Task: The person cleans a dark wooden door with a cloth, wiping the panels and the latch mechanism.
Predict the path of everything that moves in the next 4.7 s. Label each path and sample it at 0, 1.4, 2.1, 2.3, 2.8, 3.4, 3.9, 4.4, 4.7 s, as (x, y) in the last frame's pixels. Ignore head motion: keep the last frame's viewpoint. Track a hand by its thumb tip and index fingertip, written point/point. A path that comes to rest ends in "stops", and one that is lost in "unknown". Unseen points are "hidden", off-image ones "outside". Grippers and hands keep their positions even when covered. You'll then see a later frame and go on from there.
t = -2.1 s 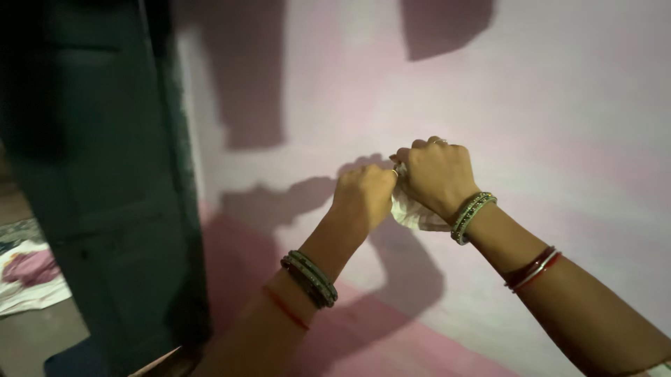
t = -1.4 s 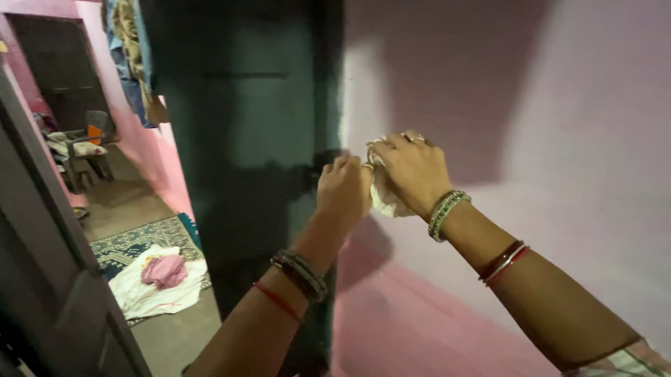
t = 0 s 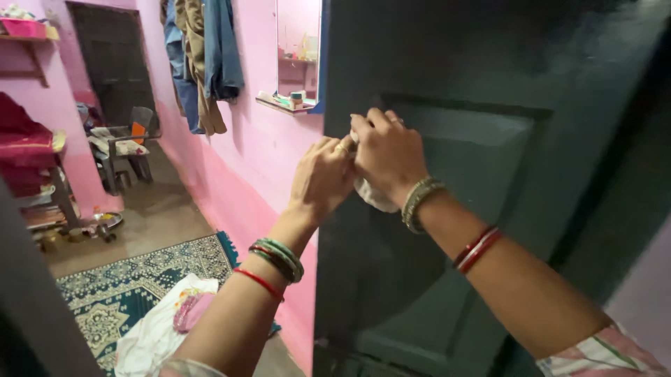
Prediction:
off-white cleaning cloth: (369, 188) (218, 113) (182, 98) (172, 87) (155, 81) (152, 75) (149, 69) (146, 61) (148, 59)
left hand: (350, 162)/(354, 144) (208, 100)/(209, 101) (172, 86)/(173, 85) (165, 78)/(165, 76) (147, 73)/(148, 73) (145, 68)/(145, 68) (142, 62)/(143, 62) (140, 56)/(141, 57) (140, 55)/(141, 55)
right hand: (356, 142)/(358, 131) (214, 101)/(218, 95) (176, 85)/(180, 82) (168, 74)/(171, 72) (151, 69)/(153, 68) (148, 65)/(150, 65) (147, 59)/(148, 59) (142, 53)/(144, 53) (144, 51)/(145, 50)

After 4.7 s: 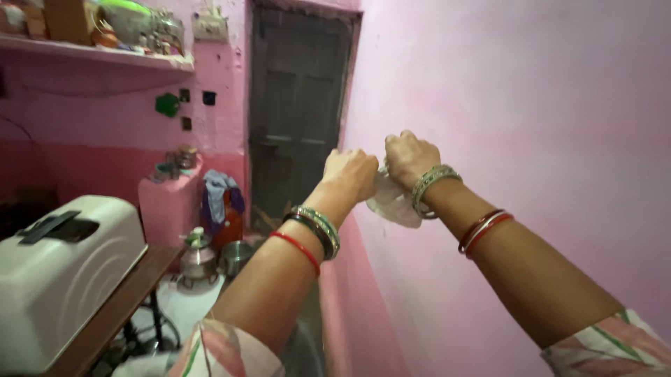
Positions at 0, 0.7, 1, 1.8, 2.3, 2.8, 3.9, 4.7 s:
off-white cleaning cloth: (392, 201) (318, 132) (309, 123) (307, 103) (305, 89) (299, 52) (297, 50) (310, 54)
left hand: (365, 179)/(367, 177) (299, 126)/(299, 126) (292, 121)/(291, 121) (295, 95)/(295, 97) (296, 85)/(296, 85) (284, 64)/(284, 59) (272, 59)/(269, 49) (270, 57)/(265, 48)
right hand: (389, 158)/(393, 155) (313, 110)/(315, 110) (302, 105)/(306, 104) (302, 92)/(308, 92) (302, 79)/(306, 76) (294, 59)/(296, 50) (297, 58)/(297, 51) (305, 59)/(307, 54)

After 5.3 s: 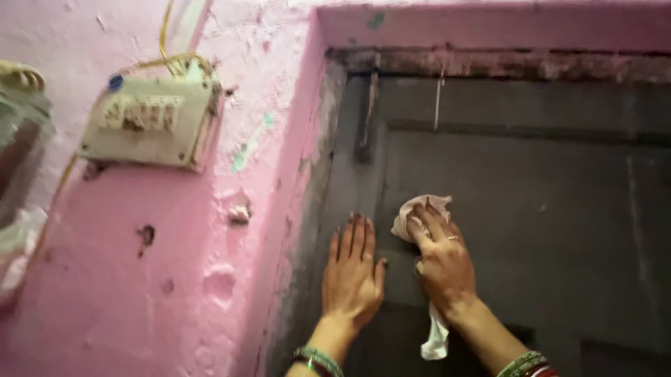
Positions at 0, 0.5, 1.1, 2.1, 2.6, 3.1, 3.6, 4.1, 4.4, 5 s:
off-white cleaning cloth: (421, 216) (371, 217) (422, 135) (395, 130) (371, 139) (336, 137) (323, 237) (351, 249) (470, 239) (625, 261)
left hand: (382, 261)/(366, 222) (368, 249)/(346, 216) (377, 227)/(355, 189) (373, 223)/(351, 188) (363, 226)/(338, 191) (335, 228)/(307, 194) (330, 247)/(310, 206) (330, 261)/(312, 219) (359, 279)/(347, 239) (465, 273)/(446, 234)
right hand: (428, 253)/(412, 217) (386, 247)/(359, 233) (433, 162)/(412, 136) (399, 164)/(391, 132) (374, 173)/(362, 144) (324, 170)/(315, 147) (339, 280)/(327, 277) (366, 282)/(340, 271) (455, 273)/(442, 244) (577, 283)/(606, 260)

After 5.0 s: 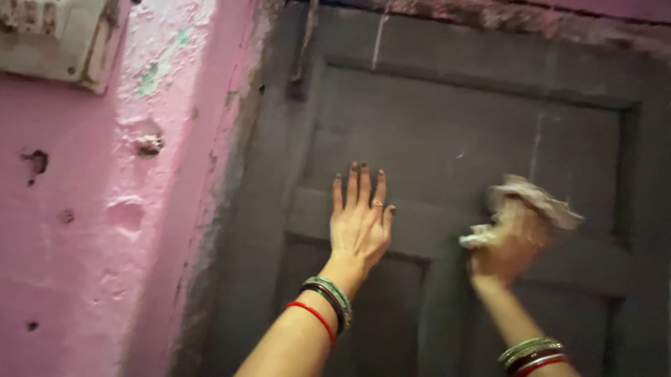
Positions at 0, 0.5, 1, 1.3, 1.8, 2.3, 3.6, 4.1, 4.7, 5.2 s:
off-white cleaning cloth: (527, 201) (585, 136) (587, 101) (658, 126) outside (614, 256) (488, 228) (602, 262) (582, 306) (592, 311)
left hand: (391, 207)/(378, 170) (452, 174)/(435, 138) (499, 179)/(475, 145) (499, 182)/(483, 146) (526, 205)/(507, 164) (524, 268)/(522, 224) (480, 319)/(476, 266) (473, 311)/(467, 266) (458, 313)/(449, 271) (453, 315)/(445, 274)
right hand: (487, 219)/(513, 200) (539, 173)/(564, 129) (577, 138)/(569, 109) (634, 151)/(636, 129) (653, 133)/(666, 108) (617, 299)/(610, 254) (493, 261)/(488, 228) (591, 288)/(604, 261) (553, 302)/(572, 292) (589, 313)/(602, 307)

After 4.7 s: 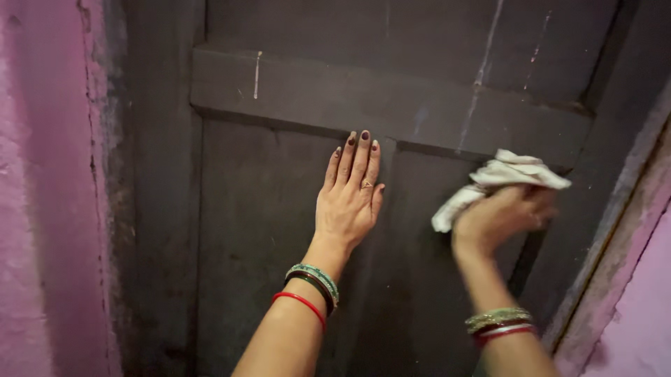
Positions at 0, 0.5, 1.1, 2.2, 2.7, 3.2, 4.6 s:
off-white cleaning cloth: (512, 176) (525, 182) (412, 201) (508, 226) (577, 130) (542, 282) (483, 233)
left hand: (381, 184)/(373, 141) (375, 187)/(368, 145) (373, 213)/(368, 171) (406, 229)/(404, 185) (466, 224)/(479, 180) (522, 259)/(533, 216) (388, 249)/(401, 208)
right hand: (484, 174)/(506, 161) (521, 184)/(535, 177) (396, 229)/(397, 198) (482, 242)/(491, 225) (605, 161)/(606, 138) (551, 288)/(555, 280) (482, 241)/(478, 225)

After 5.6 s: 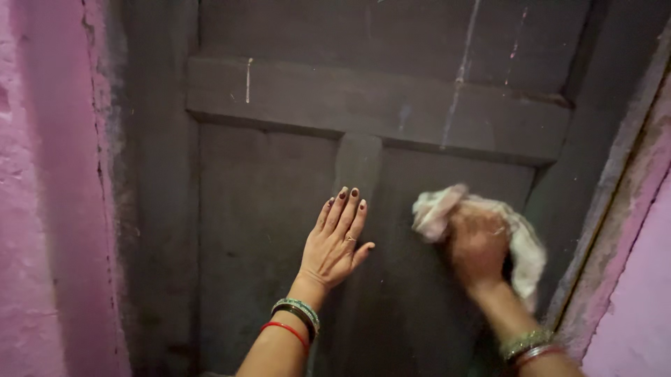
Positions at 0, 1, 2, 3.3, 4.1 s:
off-white cleaning cloth: (461, 212) (395, 81) outside outside (132, 31)
left hand: (372, 244)/(363, 200) (371, 200)/(363, 156) (255, 53)/(248, 4) (179, 52)/(149, 2) (146, 126)/(121, 78)
right hand: (458, 216)/(452, 210) (411, 119)/(393, 105) (390, 9)/outside (238, 34)/outside (171, 58)/(148, 39)

